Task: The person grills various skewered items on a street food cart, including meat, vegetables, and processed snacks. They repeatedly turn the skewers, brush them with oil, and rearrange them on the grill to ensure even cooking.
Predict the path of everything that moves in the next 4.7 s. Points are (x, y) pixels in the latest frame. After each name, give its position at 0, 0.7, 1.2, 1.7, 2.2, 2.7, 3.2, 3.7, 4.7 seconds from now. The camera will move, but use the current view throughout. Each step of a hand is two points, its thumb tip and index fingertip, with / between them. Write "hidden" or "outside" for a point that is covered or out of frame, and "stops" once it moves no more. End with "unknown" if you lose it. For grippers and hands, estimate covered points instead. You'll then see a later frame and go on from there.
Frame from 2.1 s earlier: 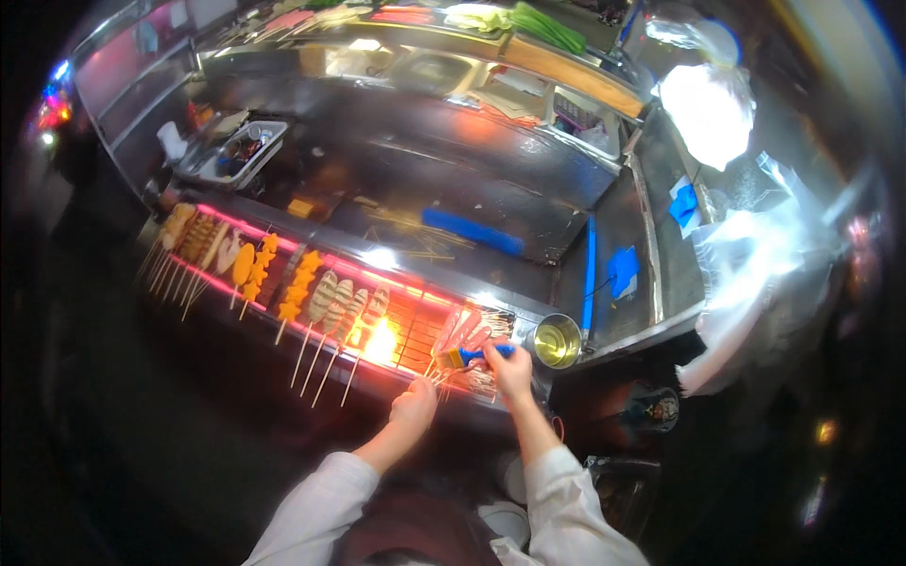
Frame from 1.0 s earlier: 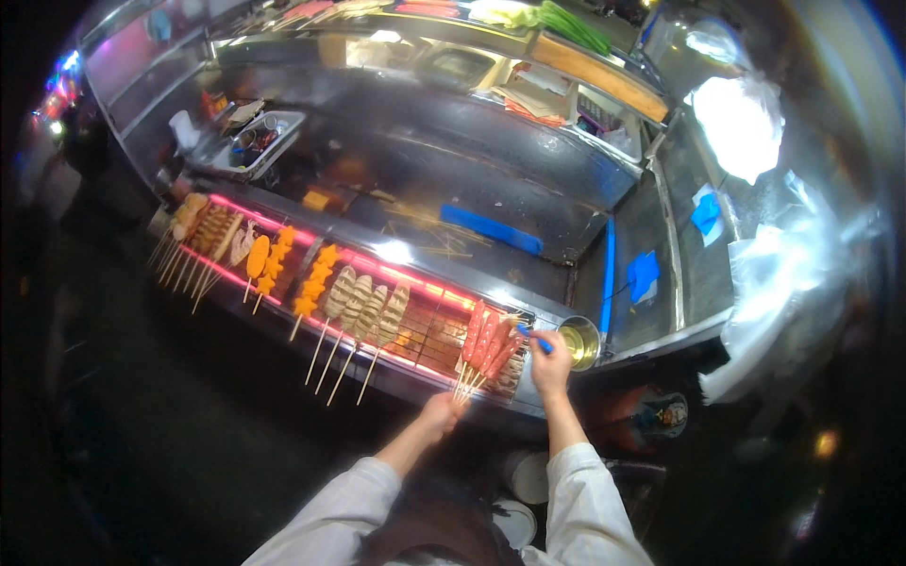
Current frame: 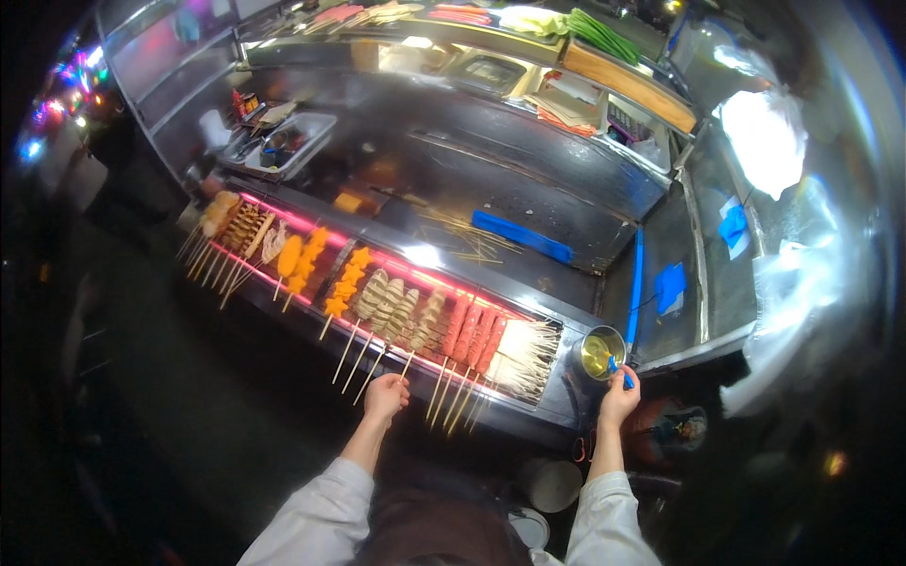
blue-handled oil brush: (619, 371) (623, 371) (593, 368) (591, 355) (591, 355) (591, 355) (591, 355) (615, 359) (380, 264)
left hand: (401, 383)/(407, 385) (393, 390)/(384, 376) (349, 386)/(333, 363) (365, 372)/(376, 378) (346, 366)/(346, 352) (352, 361)/(362, 364) (323, 339)/(328, 340) (312, 339)/(317, 339) (332, 341)/(337, 342)
right hand: (623, 371)/(625, 368) (629, 372)/(631, 369) (596, 380)/(603, 374) (393, 394)/(392, 392) (381, 382)/(379, 381) (384, 384)/(388, 387) (591, 386)/(620, 370) (617, 363)/(622, 363) (383, 277)/(387, 276)

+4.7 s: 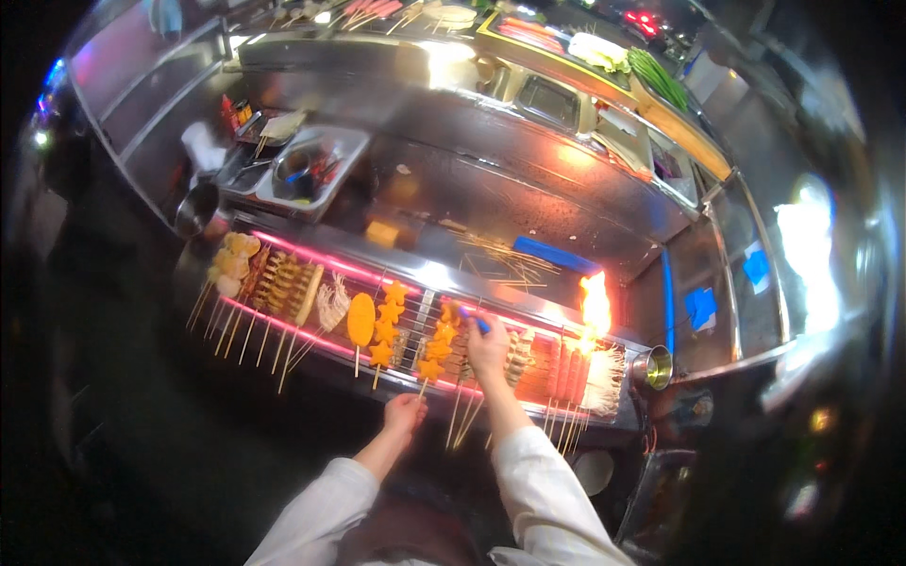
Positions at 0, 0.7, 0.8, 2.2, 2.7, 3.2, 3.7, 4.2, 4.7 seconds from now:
blue-handled oil brush: (476, 321) (440, 385) (453, 359) (662, 372) (650, 359) (424, 306) (398, 327) (419, 355) (394, 346)
left hand: (418, 401)/(424, 401) (419, 398)/(423, 399) (418, 398)/(422, 399) (313, 383)/(305, 364) (343, 391)/(342, 390) (373, 389)/(375, 387) (379, 386)/(382, 386) (386, 390)/(383, 386) (386, 392)/(382, 388)
right hand: (475, 332)/(477, 329) (448, 375)/(449, 366) (452, 367)/(454, 359) (669, 372)/(671, 372) (663, 381)/(657, 374) (432, 313)/(431, 309) (405, 336)/(407, 329) (432, 359)/(429, 355) (408, 362)/(403, 351)

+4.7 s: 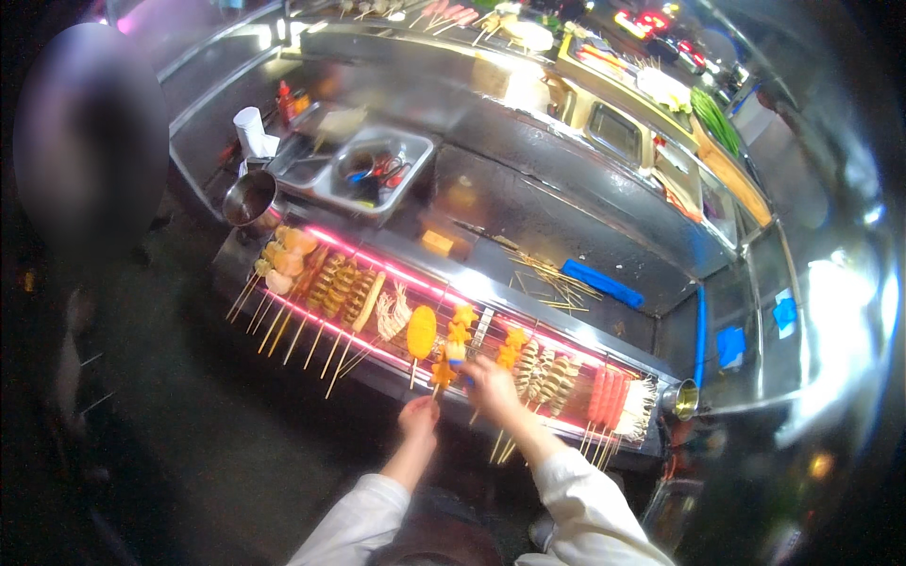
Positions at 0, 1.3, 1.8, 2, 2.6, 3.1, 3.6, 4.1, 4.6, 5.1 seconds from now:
blue-handled oil brush: (457, 361) (682, 416) (519, 339) (492, 341) (459, 361) (479, 352) (505, 360) (486, 330) (701, 395) (680, 397)
orange oval patty skewer: (420, 331) (423, 330) (451, 338) (453, 339) (455, 336) (452, 339) (433, 334) stops
left hand: (433, 402)/(430, 398) (387, 387)/(385, 380) (418, 386)/(421, 386) (419, 386)/(421, 386) (422, 385)/(425, 384) (424, 389)/(423, 385) (410, 384)/(408, 380) (431, 397)/(433, 399) (399, 406)/(394, 399) (343, 386)/(337, 370)
right hand: (466, 377)/(464, 366) (688, 430)/(684, 425) (548, 354)/(541, 351) (506, 343)/(501, 341) (462, 371)/(465, 361) (491, 355)/(493, 351) (516, 371)/(516, 365) (477, 351)/(480, 342) (698, 395)/(701, 393) (675, 405)/(676, 399)

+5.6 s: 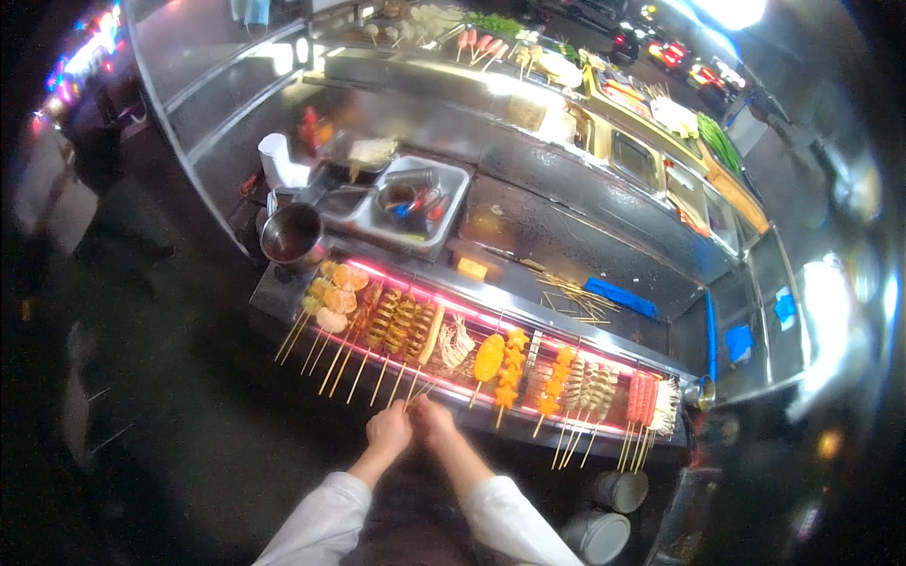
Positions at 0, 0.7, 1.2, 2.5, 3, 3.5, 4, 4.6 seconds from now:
blue-handled sauce brush: (402, 209) (402, 209) (402, 209) (386, 210) (402, 180) (274, 243) hidden hidden
left hand: (403, 415)/(398, 410) (340, 394)/(336, 379) (327, 384)/(330, 374) (285, 360)/(291, 357) (291, 371)/(295, 361) (258, 264)/(260, 257) (265, 259)/(261, 246) (266, 261)/(261, 250)
right hand: (418, 401)/(412, 403) (454, 414)/(462, 415) (388, 422)/(392, 416) (401, 222)/(403, 213) (425, 171)/(426, 169) (281, 248)/(286, 243) (300, 244)/(304, 240) (279, 237)/(282, 235)

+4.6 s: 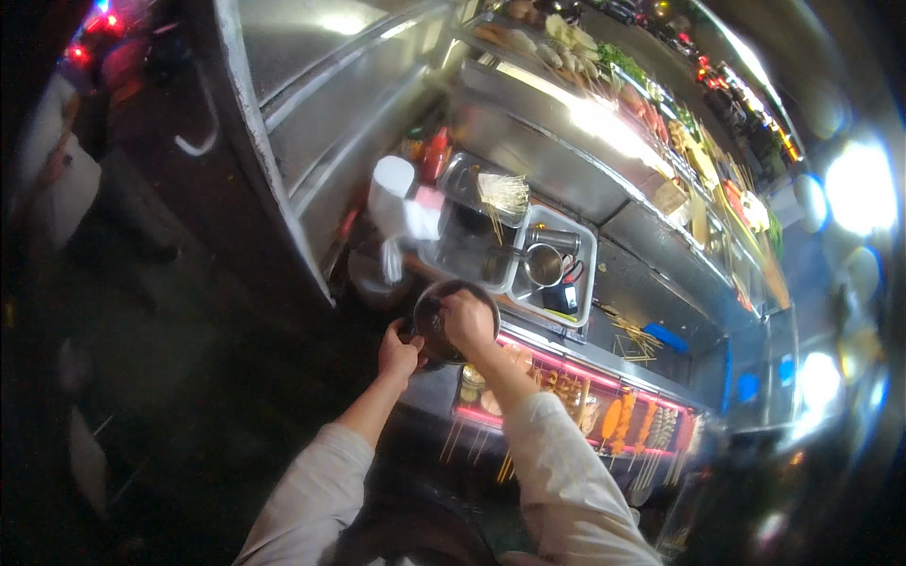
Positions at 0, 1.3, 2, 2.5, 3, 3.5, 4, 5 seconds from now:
blue-handled sauce brush: hidden (456, 318) (560, 369) (606, 418) (600, 418) (655, 401) (612, 405) (640, 416)
metal sauce pot: (453, 323) (435, 315) (455, 320) stops
left hand: (416, 340)/(398, 319) (402, 326)/(401, 323) (424, 386)/(420, 370) (571, 454)/(568, 453) (560, 451)/(563, 454) (571, 450)/(571, 444) (559, 458)/(558, 455) (528, 471)/(528, 463)
right hand: (442, 316)/(442, 311) (457, 317)/(462, 315) (587, 383)/(580, 378) (622, 423)/(621, 421) (609, 422)/(612, 419) (661, 408)/(659, 406) (616, 414)/(617, 413) (649, 420)/(648, 416)

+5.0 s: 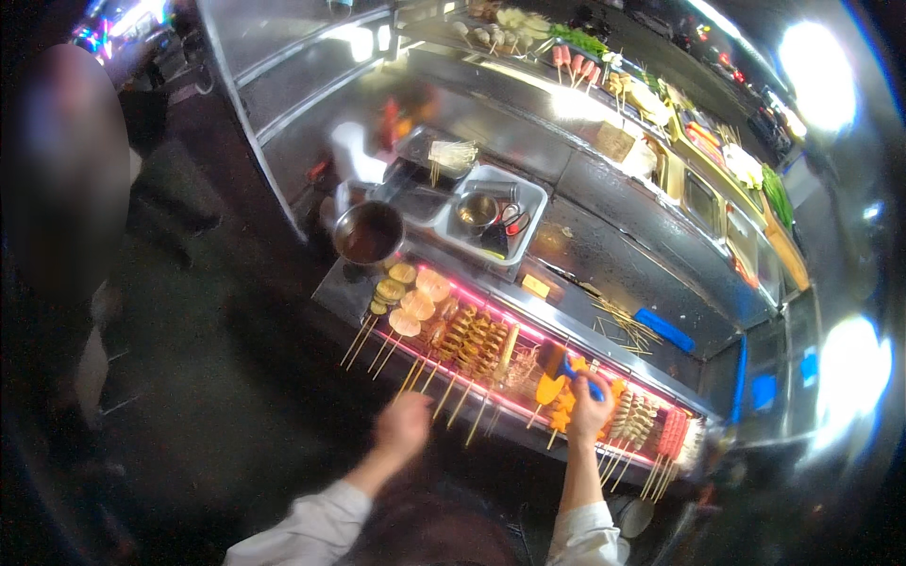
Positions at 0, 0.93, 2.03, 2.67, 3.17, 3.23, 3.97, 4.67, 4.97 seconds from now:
blue-handled sauce brush: (571, 371) (409, 313) (414, 307) (525, 300) (443, 298) (426, 312) (394, 324) (485, 274) (418, 295)
bunch of eggplant and onion slice skewers: (409, 299) (405, 305) (410, 305) (399, 281) (415, 306) (411, 305) stops
left hand: (421, 407)/(423, 398) (378, 369)/(382, 381) (377, 366)/(381, 370) (366, 354)/(367, 359) (376, 371)/(373, 369) (375, 370)/(372, 368) (375, 369)/(373, 372) (373, 367)/(378, 372) (377, 369)/(379, 377)
right hand: (580, 375)/(580, 371) (408, 330)/(413, 322) (414, 309)/(418, 304) (535, 319)/(535, 315) (435, 306)/(440, 302) (423, 319)/(426, 315) (399, 332)/(395, 322) (485, 291)/(486, 282) (407, 306)/(411, 297)

